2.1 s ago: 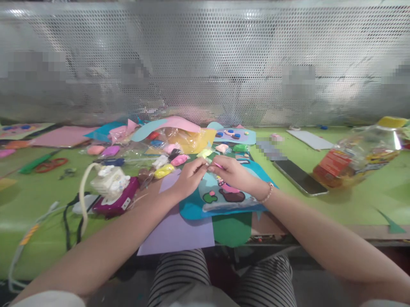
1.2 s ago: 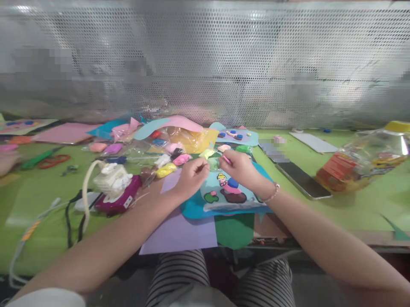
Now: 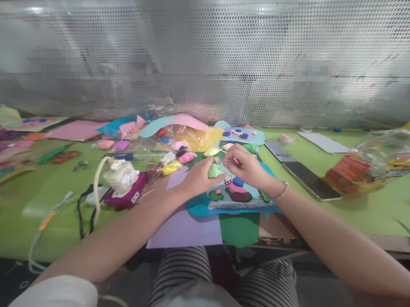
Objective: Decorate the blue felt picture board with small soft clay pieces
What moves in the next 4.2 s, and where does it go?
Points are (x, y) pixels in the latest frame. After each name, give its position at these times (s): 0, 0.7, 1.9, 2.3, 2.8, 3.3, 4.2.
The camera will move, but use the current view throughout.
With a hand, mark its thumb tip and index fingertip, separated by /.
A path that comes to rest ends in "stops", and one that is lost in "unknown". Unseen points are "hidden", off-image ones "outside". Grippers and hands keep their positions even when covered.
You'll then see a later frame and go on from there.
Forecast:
light green clay bag: (215, 171) (209, 160) (189, 156) (88, 161) (92, 165) stops
pale yellow clay bag: (212, 152) (212, 152) (212, 152) (212, 152) (216, 149) (223, 148) (220, 171)
thin pink stick: (234, 161) (242, 153) (244, 150) (241, 149) hidden hidden hidden
left hand: (223, 175)/(218, 166) (217, 159)/(217, 158) (185, 138)/(189, 147) (96, 140)/(91, 148) (216, 151)/(212, 150) (220, 153)/(219, 150) (222, 155)/(218, 163)
right hand: (226, 162)/(226, 164) (228, 154)/(230, 159) (229, 154)/(230, 157) (232, 153)/(231, 157) (240, 154)/(229, 153) (239, 152)/(235, 150) (230, 162)/(243, 168)

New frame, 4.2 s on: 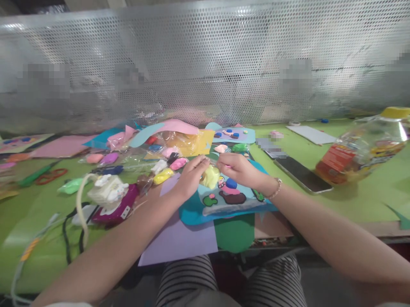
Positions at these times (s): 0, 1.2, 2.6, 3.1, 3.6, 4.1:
pale yellow clay bag: (210, 177) (213, 182) (211, 183) (208, 155) hidden hidden
thin pink stick: hidden (224, 166) (224, 169) (230, 158) (236, 148) (241, 139)
left hand: (210, 160)/(208, 168) (211, 163)/(207, 173) (210, 164)/(205, 174) (211, 141)/(203, 148) (224, 153)/(231, 150) (225, 141)/(226, 138)
right hand: (219, 166)/(232, 171) (218, 169)/(223, 174) (215, 169)/(226, 175) (240, 137)/(245, 147) (241, 140)/(246, 148) (237, 142)/(238, 144)

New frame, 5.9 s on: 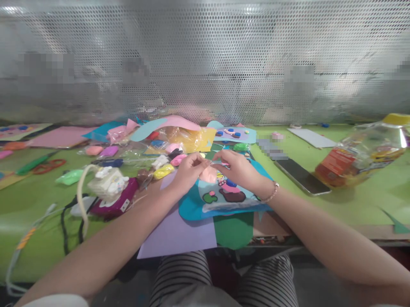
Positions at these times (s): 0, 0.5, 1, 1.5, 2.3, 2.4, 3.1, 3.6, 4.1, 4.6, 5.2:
peach clay bag: (208, 175) (212, 174) (213, 173) (207, 174) (201, 170) (202, 172) (204, 172) (204, 177) (203, 180) (205, 173) (210, 176)
thin pink stick: (225, 165) (225, 167) (232, 163) (231, 167) (227, 175) (228, 176) (232, 170) (230, 168) (231, 171) (236, 160) (231, 161)
left hand: (211, 161)/(203, 167) (213, 164)/(215, 162) (212, 157)/(219, 168) (198, 149)/(224, 172) (197, 147)/(221, 170) (198, 147)/(220, 171) (200, 148)/(222, 172) (209, 155)/(226, 173) (210, 157)/(218, 178) (203, 152)/(216, 176) (208, 159)/(207, 168)
right hand: (214, 166)/(214, 162) (220, 163)/(217, 166) (218, 162)/(217, 165) (214, 169)/(211, 168) (214, 175)/(201, 168) (215, 175)/(201, 170) (215, 170)/(205, 166) (214, 174)/(207, 174) (211, 181)/(211, 188) (216, 161)/(217, 165) (213, 165)/(225, 171)

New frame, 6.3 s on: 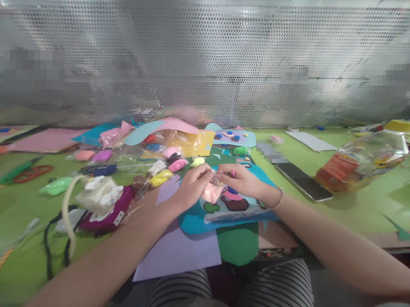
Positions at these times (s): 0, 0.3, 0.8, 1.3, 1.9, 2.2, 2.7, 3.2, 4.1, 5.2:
peach clay bag: (212, 192) (212, 193) (212, 196) (213, 194) (209, 189) (210, 192) (213, 184) (220, 152) (221, 155) (221, 155)
dark green clay bag: (241, 151) (241, 151) (241, 151) (241, 151) (241, 151) (241, 151) (241, 151) (240, 150) (237, 149) (211, 171)
thin pink stick: (233, 173) (233, 173) (233, 174) (234, 173) (235, 172) (235, 173) (238, 171) hidden hidden (244, 165)
left hand: (213, 172)/(210, 180) (214, 172)/(209, 181) (216, 173)/(213, 184) (214, 172)/(209, 183) (208, 166)/(204, 178) (211, 169)/(209, 181) (206, 165)/(210, 174) (198, 158)/(200, 165) (205, 164)/(205, 171) (215, 171)/(214, 169)
right hand: (216, 175)/(223, 184) (216, 175)/(222, 185) (215, 178)/(223, 186) (216, 176)/(225, 184) (218, 172)/(234, 180) (218, 173)/(233, 181) (220, 170)/(235, 178) (227, 144)/(231, 152) (241, 147)/(247, 151) (224, 170)/(222, 166)

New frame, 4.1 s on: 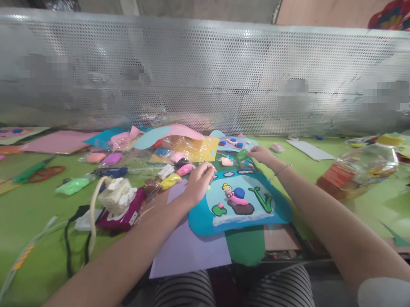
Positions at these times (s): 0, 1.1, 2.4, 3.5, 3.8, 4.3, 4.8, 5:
dark green clay bag: (242, 155) (222, 175) (223, 181) (222, 178) (221, 179) (222, 179) (224, 186) (224, 187)
thin pink stick: hidden (252, 171) (257, 172) (252, 179) (249, 175) (248, 173) (241, 181) (240, 183)
left hand: (215, 169)/(215, 175) (225, 175)/(223, 174) (229, 183)/(226, 179) (224, 181)/(226, 181) (221, 182)/(224, 181) (223, 181)/(223, 180) (225, 179)/(226, 183) (222, 175)/(222, 186)
right hand: (245, 154)/(251, 158) (233, 175)/(231, 171) (234, 180)/(232, 178) (230, 184)/(227, 186) (229, 179)/(230, 182) (231, 175)/(234, 175) (229, 180)/(237, 185) (229, 181)/(237, 186)

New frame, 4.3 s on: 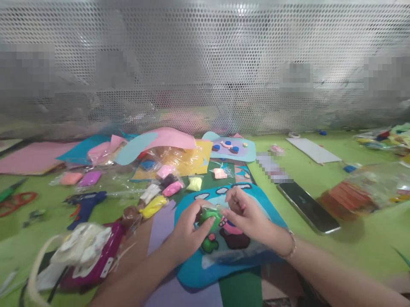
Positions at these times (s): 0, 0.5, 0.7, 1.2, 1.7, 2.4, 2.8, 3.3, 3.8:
dark green clay bag: (210, 219) (213, 231) (212, 233) (212, 234) (213, 240) (212, 248) (212, 250) (209, 241) (209, 244)
thin pink stick: (243, 206) (234, 217) (233, 220) (233, 224) (237, 232) (237, 240) (235, 244) (237, 238) (237, 242)
left hand: (213, 217)/(214, 213) (215, 216)/(216, 219) (212, 211)/(212, 222) (212, 214)/(213, 225) (211, 220)/(213, 232) (214, 224)/(208, 241) (215, 222)/(206, 242) (208, 217)/(204, 235) (213, 220)/(209, 235)
right hand: (222, 210)/(226, 207) (220, 217)/(229, 222) (220, 218)/(229, 225) (220, 223)/(232, 228) (224, 229)/(236, 234) (220, 238)/(231, 242) (218, 237)/(228, 242) (219, 235)/(233, 240) (218, 237)/(229, 242)

